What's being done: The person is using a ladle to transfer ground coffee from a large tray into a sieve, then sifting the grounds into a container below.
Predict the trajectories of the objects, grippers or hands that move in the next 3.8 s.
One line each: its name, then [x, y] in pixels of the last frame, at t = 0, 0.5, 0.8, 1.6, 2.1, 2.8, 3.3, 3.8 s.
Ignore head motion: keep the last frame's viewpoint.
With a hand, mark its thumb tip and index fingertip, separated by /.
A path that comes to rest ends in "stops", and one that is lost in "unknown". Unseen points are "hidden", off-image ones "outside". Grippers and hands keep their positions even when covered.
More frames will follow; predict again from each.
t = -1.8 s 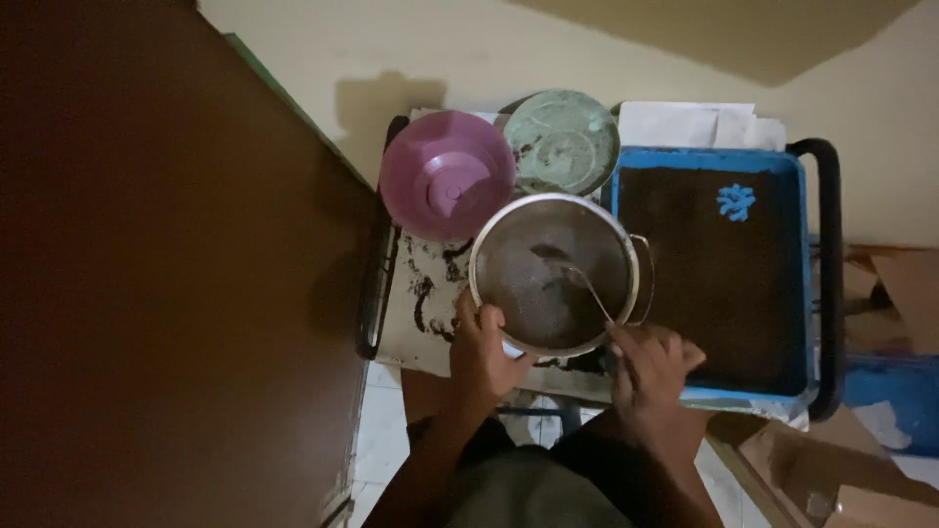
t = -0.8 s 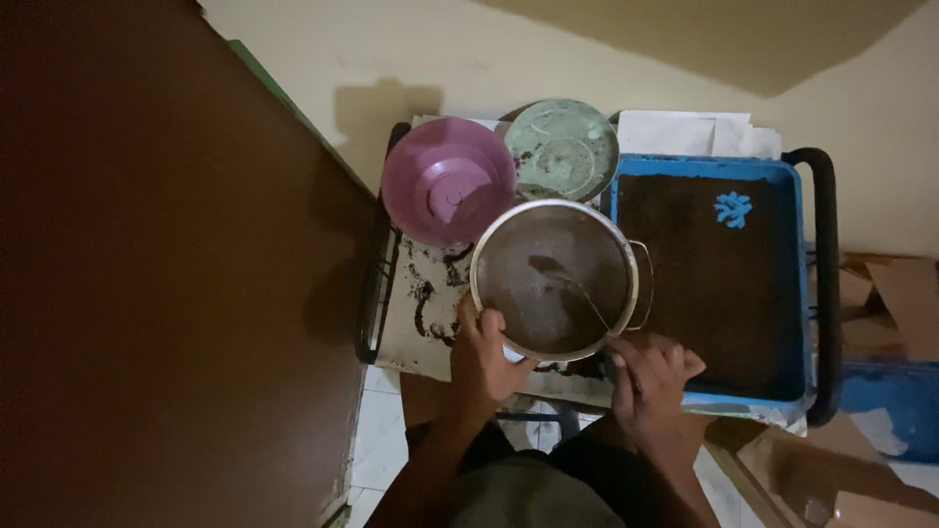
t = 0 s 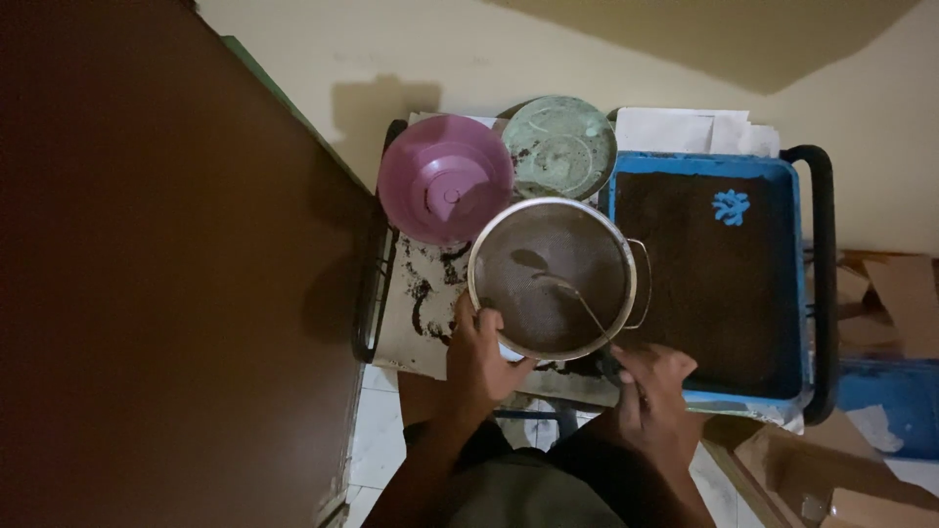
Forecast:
round metal mesh sieve: [552, 279] [555, 278] [567, 271] [555, 258] [830, 276] [879, 276] [799, 251] [493, 246]
metal ladle: [574, 290] [686, 290] [728, 317] [721, 307] [782, 322] hidden hidden [815, 359]
left hand: [536, 358]/[498, 327] [494, 301]/[487, 316] [500, 285]/[496, 285] [484, 269]/[480, 289] [735, 263]/[764, 221] [775, 264]/[801, 229] [707, 247]/[724, 212] [431, 272]/[435, 266]
right hand: [625, 376]/[616, 352] [738, 390]/[724, 366] [777, 406]/[765, 383] [803, 413]/[791, 390] [803, 435]/[789, 402] [865, 460]/[841, 428] [856, 459]/[860, 437] [908, 450]/[883, 434]

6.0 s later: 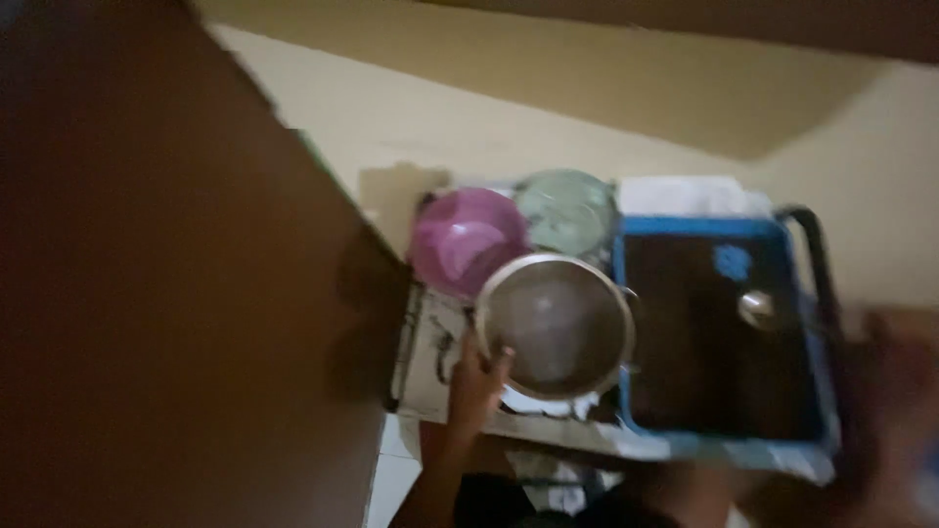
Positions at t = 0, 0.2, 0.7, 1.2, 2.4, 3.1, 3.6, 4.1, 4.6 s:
metal ladle: [778, 312] [763, 317] [780, 304] [762, 305] [778, 309] [733, 277] [741, 276] [756, 300] [744, 297]
left hand: [508, 352]/[481, 318] [499, 353]/[479, 330] [498, 348]/[487, 327] [481, 342]/[472, 327] stops
right hand: [846, 341]/[853, 360] [812, 368]/[814, 345] [807, 346]/[801, 329] [797, 348]/[791, 334] [791, 367]/[796, 340] [765, 366]/[761, 344] [783, 371]/[777, 350] [771, 373]/[773, 344] [767, 356]/[766, 340]

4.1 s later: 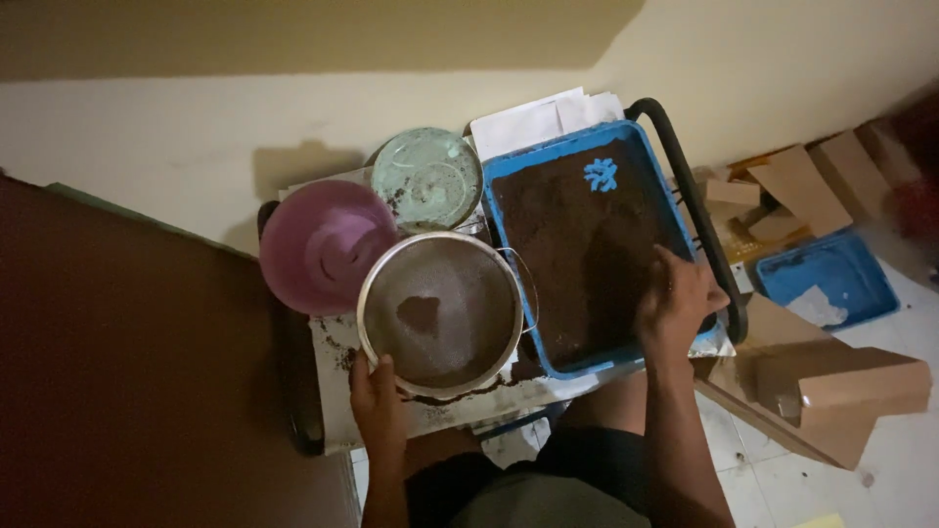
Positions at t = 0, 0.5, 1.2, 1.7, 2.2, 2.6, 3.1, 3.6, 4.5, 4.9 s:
metal ladle: [631, 214] [614, 222] [585, 221] [563, 215] [610, 206] [619, 225] [610, 236] stops
pale green round lid: [425, 179] [425, 179] [425, 179] [425, 179] [425, 179] [425, 179] [425, 179] [423, 182] [331, 175] [417, 149]
right hand: [663, 279]/[657, 251] [651, 274]/[648, 254] [654, 298]/[645, 280] [630, 277]/[622, 262] [659, 257]/[656, 240] [688, 248]/[711, 237] [611, 224]/[614, 215] [475, 213]/[463, 205] [368, 231]/[369, 232] [458, 193]/[456, 195]

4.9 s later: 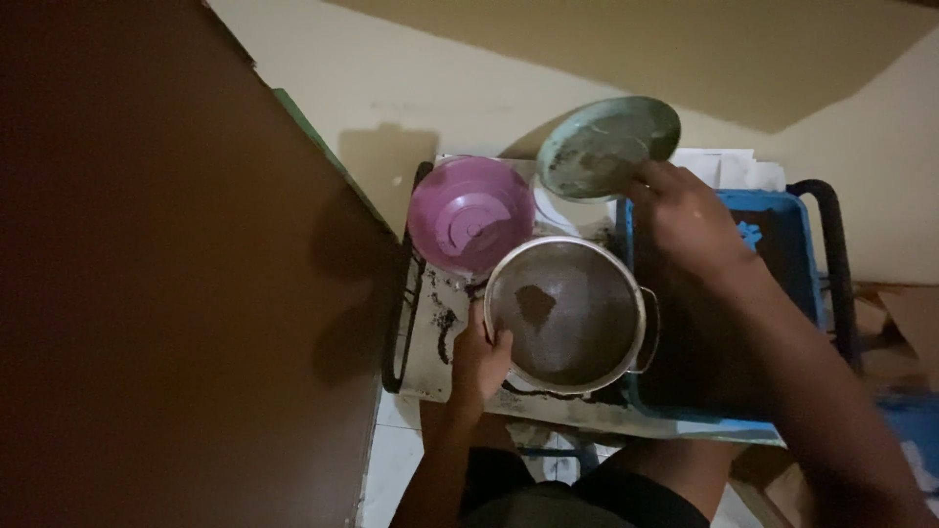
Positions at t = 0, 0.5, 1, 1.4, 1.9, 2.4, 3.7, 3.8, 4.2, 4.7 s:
round metal mesh sieve: [565, 314] [562, 315] [562, 315] [563, 313] [557, 312] [572, 313] [565, 329] [566, 333] [561, 318] [559, 320]
metal ladle: [761, 288] [761, 288] [761, 288] [761, 288] [790, 290] [784, 297] [749, 328] [748, 335] [749, 335] [777, 388]
pale green round lid: [607, 148] [596, 177] [579, 188] stops
left hand: [500, 330]/[490, 300] [499, 331]/[487, 301] [498, 326]/[488, 298] [503, 329]/[490, 296] [502, 328]/[492, 294] [522, 287]/[506, 266] [534, 293]/[499, 267] [526, 304]/[486, 284] [510, 350]/[478, 329] [520, 355]/[488, 333]
right hand: [634, 198]/[630, 199] [632, 222]/[630, 225] [653, 232]/[646, 218] [832, 323]/[836, 312] [831, 363]/[855, 348] [823, 381]/[848, 357] [754, 327]/[760, 323] [745, 330]/[754, 325] [714, 386]/[736, 354] [784, 425]/[779, 406]

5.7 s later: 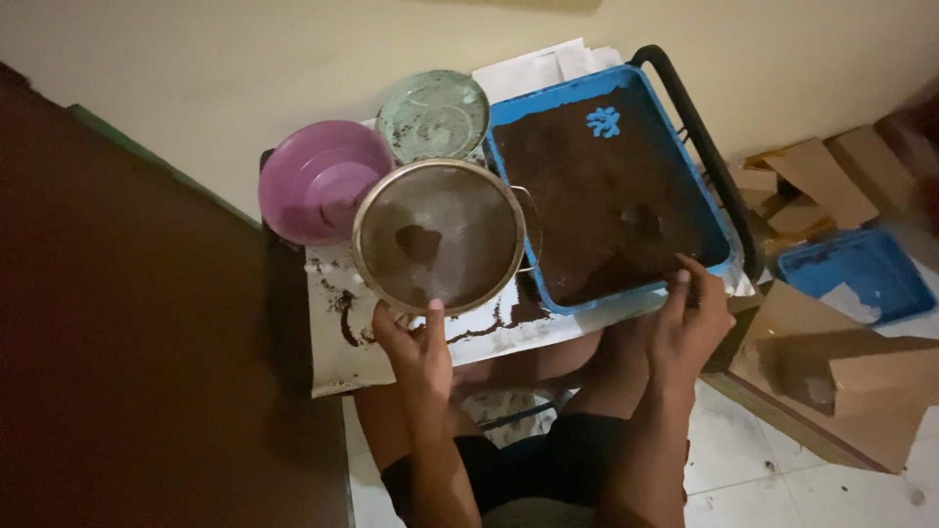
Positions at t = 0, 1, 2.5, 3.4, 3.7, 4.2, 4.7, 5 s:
metal ladle: [656, 235] [626, 196] [577, 173] [515, 197] [473, 241] [473, 238] [514, 199] [465, 244]
right hand: [690, 270]/[683, 256] [649, 264]/[644, 237] [639, 238]/[629, 214] [579, 261]/[561, 235] [542, 270]/[526, 253] [534, 264]/[517, 250] [563, 262]/[548, 242] [517, 279]/[497, 262]

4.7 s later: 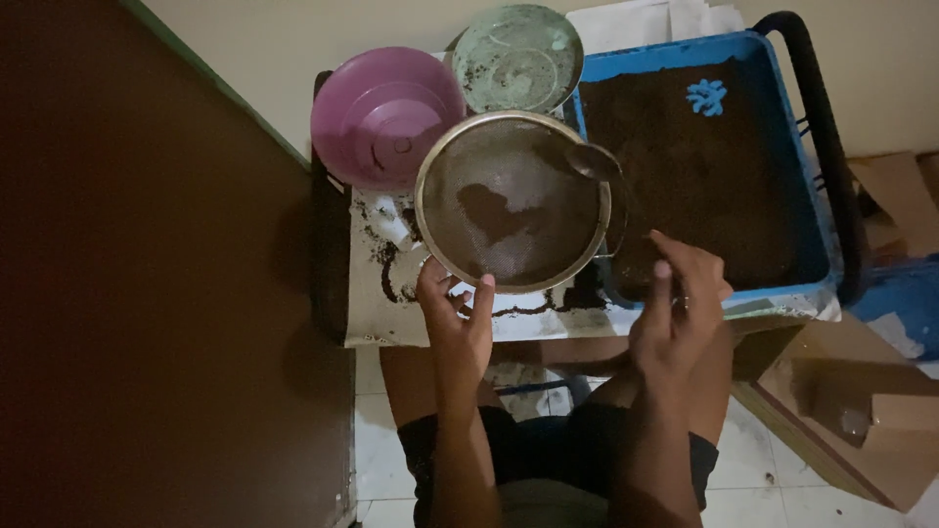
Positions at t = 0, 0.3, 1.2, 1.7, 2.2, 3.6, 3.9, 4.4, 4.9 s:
metal ladle: [618, 177] [548, 219] [565, 214] [534, 235] [577, 194] [637, 231] [779, 196] [549, 239] [532, 229]
right hand: [661, 261]/[650, 235] [599, 270]/[584, 248] [618, 290]/[604, 270] [593, 301]/[578, 292] [620, 294]/[608, 273] [689, 303]/[695, 300] [732, 318]/[740, 312] [605, 319]/[580, 300] [573, 302]/[561, 267]

